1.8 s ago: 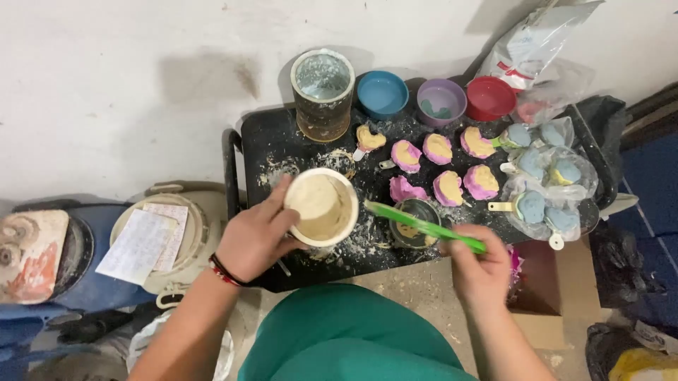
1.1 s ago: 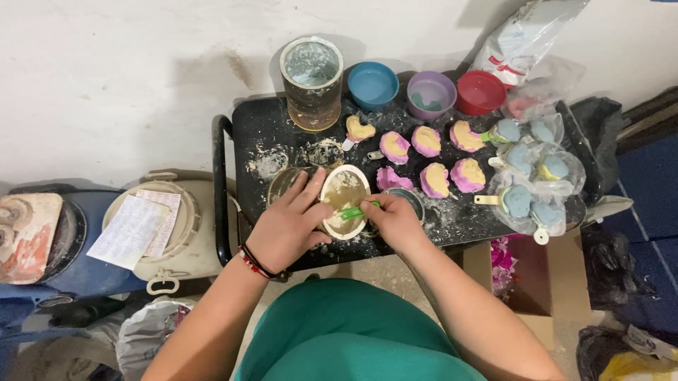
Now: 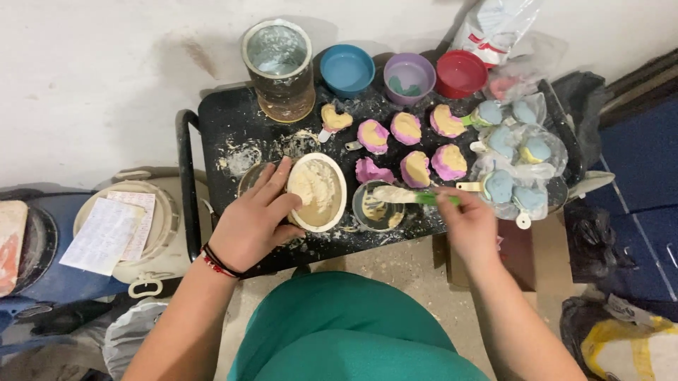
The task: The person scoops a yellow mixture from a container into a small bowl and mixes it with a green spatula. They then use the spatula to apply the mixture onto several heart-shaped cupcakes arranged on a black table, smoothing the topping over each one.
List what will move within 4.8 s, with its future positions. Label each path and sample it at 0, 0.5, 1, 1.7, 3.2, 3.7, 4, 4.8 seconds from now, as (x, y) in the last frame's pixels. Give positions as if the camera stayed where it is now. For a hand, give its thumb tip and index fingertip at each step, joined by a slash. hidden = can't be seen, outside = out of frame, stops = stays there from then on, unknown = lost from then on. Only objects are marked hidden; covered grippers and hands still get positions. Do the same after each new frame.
green spatula: (417, 197) (370, 194) (326, 211) (340, 206) (323, 216) (341, 207) (383, 197) (396, 218)
left hand: (303, 230)/(296, 205) (303, 235)/(297, 207) (307, 242)/(302, 218) (306, 242)/(300, 217) (308, 242)/(301, 215) (309, 239)/(304, 213) (308, 235)/(299, 207) (293, 233)/(279, 210)
right hand: (440, 199)/(436, 191) (397, 204)/(387, 191) (332, 209)/(328, 204) (362, 198)/(357, 196) (328, 210)/(325, 207) (365, 199)/(360, 197) (415, 192)/(409, 190) (415, 220)/(408, 212)

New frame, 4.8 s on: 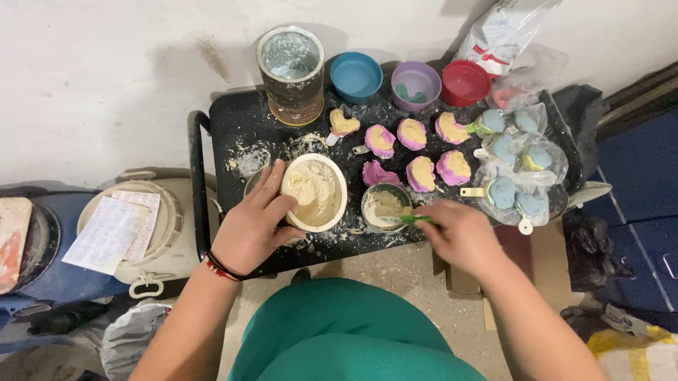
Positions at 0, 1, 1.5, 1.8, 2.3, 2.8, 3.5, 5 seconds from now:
cylindrical container of yellow powder: (301, 192) (219, 100) stops
green spatula: (405, 218) (411, 217) (385, 238) stops
small gray mixing bowl: (387, 207) (385, 204) (377, 206) stops
purple bowl: (415, 86) (415, 86) (415, 86) (415, 86) (420, 85) (435, 117) (426, 201) (428, 187)
left hand: (302, 231)/(290, 207) (224, 127)/(200, 113) (351, 207)/(351, 197) (346, 212)/(343, 202) (332, 250)/(325, 236) (338, 244)/(334, 227) (349, 211)/(350, 191) (339, 233)/(336, 211)
right hand: (422, 221)/(415, 213) (431, 200)/(419, 201) (402, 208)/(398, 209) (406, 193)/(403, 195) (419, 110)/(424, 103) (436, 150)/(449, 146) (427, 233)/(439, 228) (434, 216)/(447, 217)

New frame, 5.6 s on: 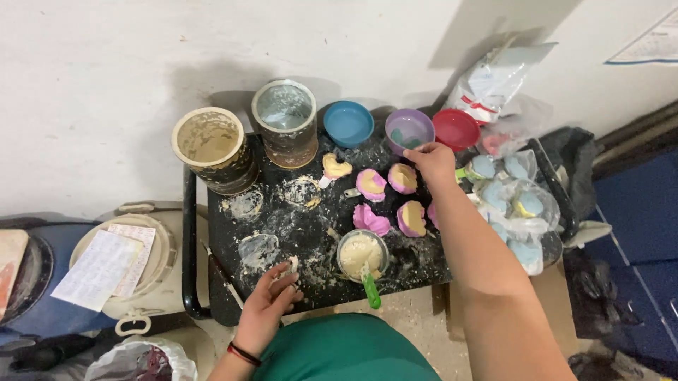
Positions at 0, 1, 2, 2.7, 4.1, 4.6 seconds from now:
green spatula: (370, 286) (392, 269) (374, 266) (364, 254) (359, 271) (367, 281)
small gray mixing bowl: (362, 255) (367, 257) (350, 261) stops
left hand: (291, 287)/(288, 264) (368, 292)/(362, 228) (352, 290)/(343, 234) (351, 291)/(342, 234) (350, 296)/(342, 234) (347, 300)/(336, 232)
right hand: (405, 152)/(415, 157) (383, 275)/(384, 263) (360, 274)/(359, 264) (350, 261)/(346, 257) (345, 279)/(343, 269) (398, 246)/(364, 235)

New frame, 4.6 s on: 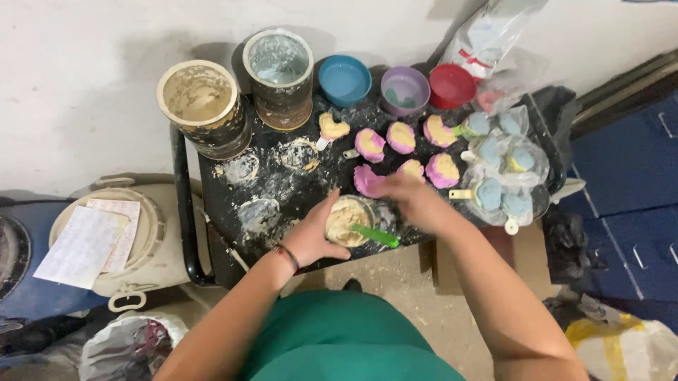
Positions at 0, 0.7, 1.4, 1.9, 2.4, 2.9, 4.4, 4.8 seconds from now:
purple bowl: (405, 91) (409, 88) (400, 195) (390, 205) (388, 207) (397, 189) (402, 94) (402, 94)
left hand: (353, 256)/(337, 191) (307, 263)/(292, 230) (326, 260)/(321, 233) (326, 266)/(323, 239) (325, 264)/(321, 240) (323, 259)/(320, 235) (354, 254)/(342, 197) (354, 256)/(340, 195)
right hand: (401, 202)/(367, 192) (410, 113)/(414, 112) (407, 228)/(420, 221) (402, 235)/(413, 228) (402, 236)/(413, 232) (409, 220)/(423, 218) (364, 240)/(357, 224) (365, 249)/(357, 238)

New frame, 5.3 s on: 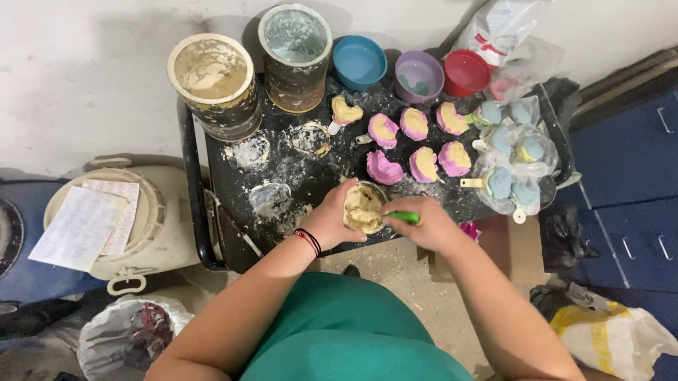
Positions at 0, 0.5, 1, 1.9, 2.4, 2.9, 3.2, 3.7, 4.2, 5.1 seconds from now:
green spatula: (392, 216) (393, 218) (391, 218) (372, 197) (362, 196) (386, 190) (366, 200) (366, 198) (384, 199) (385, 203)
small gray mixing bowl: (364, 207) (365, 207) (366, 207) (363, 219) (369, 217) (358, 194) (354, 190) (357, 198) (359, 198) (367, 199)
left hand: (368, 238)/(355, 179) (369, 239)/(355, 180) (370, 237)/(356, 180) (335, 196)/(363, 182) (357, 201)/(368, 183) (347, 179)/(344, 166) (337, 174)/(336, 157) (336, 178)/(349, 166) (336, 177)/(350, 170) (346, 175)/(361, 170)
right hand: (385, 222)/(379, 216) (383, 222)/(378, 215) (379, 224)/(378, 217) (399, 200)/(394, 202) (379, 183)/(380, 186) (405, 196)/(414, 197) (376, 207)/(390, 217) (388, 204)/(396, 217) (406, 213)/(407, 225) (417, 218)/(416, 232)

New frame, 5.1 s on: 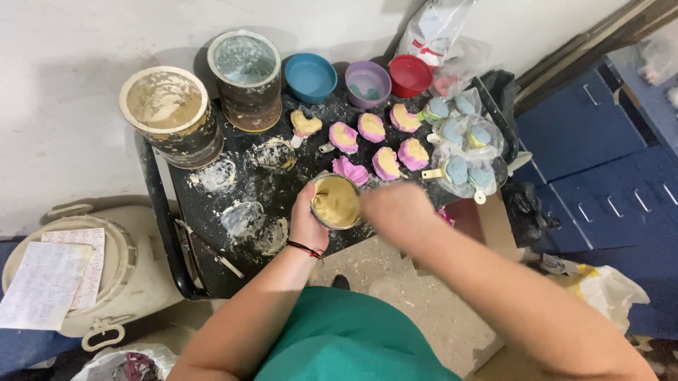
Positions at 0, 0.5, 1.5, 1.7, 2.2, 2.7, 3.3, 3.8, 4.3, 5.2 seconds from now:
green spatula: (352, 201) (356, 191) (364, 200) (361, 208) (368, 188) (369, 186) (408, 210) (404, 203) (418, 213) (460, 216)
small gray mixing bowl: (336, 202) (347, 203) (353, 199) (347, 199) (351, 199) (356, 197) (363, 198) (374, 193) (374, 207) (380, 201)
left hand: (312, 182)/(326, 176) (326, 185)/(339, 179) (333, 177)/(342, 174) (326, 178)/(334, 173) (330, 178)/(338, 175) (335, 177)/(345, 175) (337, 176)/(352, 175) (348, 174)/(359, 171) (352, 200)/(355, 187) (345, 152)/(343, 115)
right hand: (383, 210)/(384, 223) (389, 187)/(393, 202) (383, 202)/(385, 217) (384, 208)/(388, 220) (390, 210)/(400, 219) (397, 194)/(402, 203) (434, 220)/(423, 210) (422, 203)/(425, 219) (426, 211)/(401, 221) (457, 220)/(433, 214)

